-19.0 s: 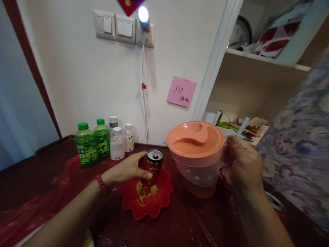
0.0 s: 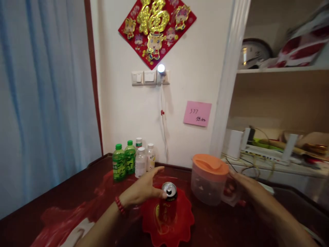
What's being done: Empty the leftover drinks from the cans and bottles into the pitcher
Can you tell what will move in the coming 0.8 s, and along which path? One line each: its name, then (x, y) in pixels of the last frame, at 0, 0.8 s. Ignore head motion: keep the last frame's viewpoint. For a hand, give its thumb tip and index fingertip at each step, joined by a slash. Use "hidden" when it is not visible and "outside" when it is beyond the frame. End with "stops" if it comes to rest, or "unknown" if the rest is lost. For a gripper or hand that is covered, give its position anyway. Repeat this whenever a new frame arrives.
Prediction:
left hand: (169, 197)/(166, 168) (169, 218)/(174, 191)

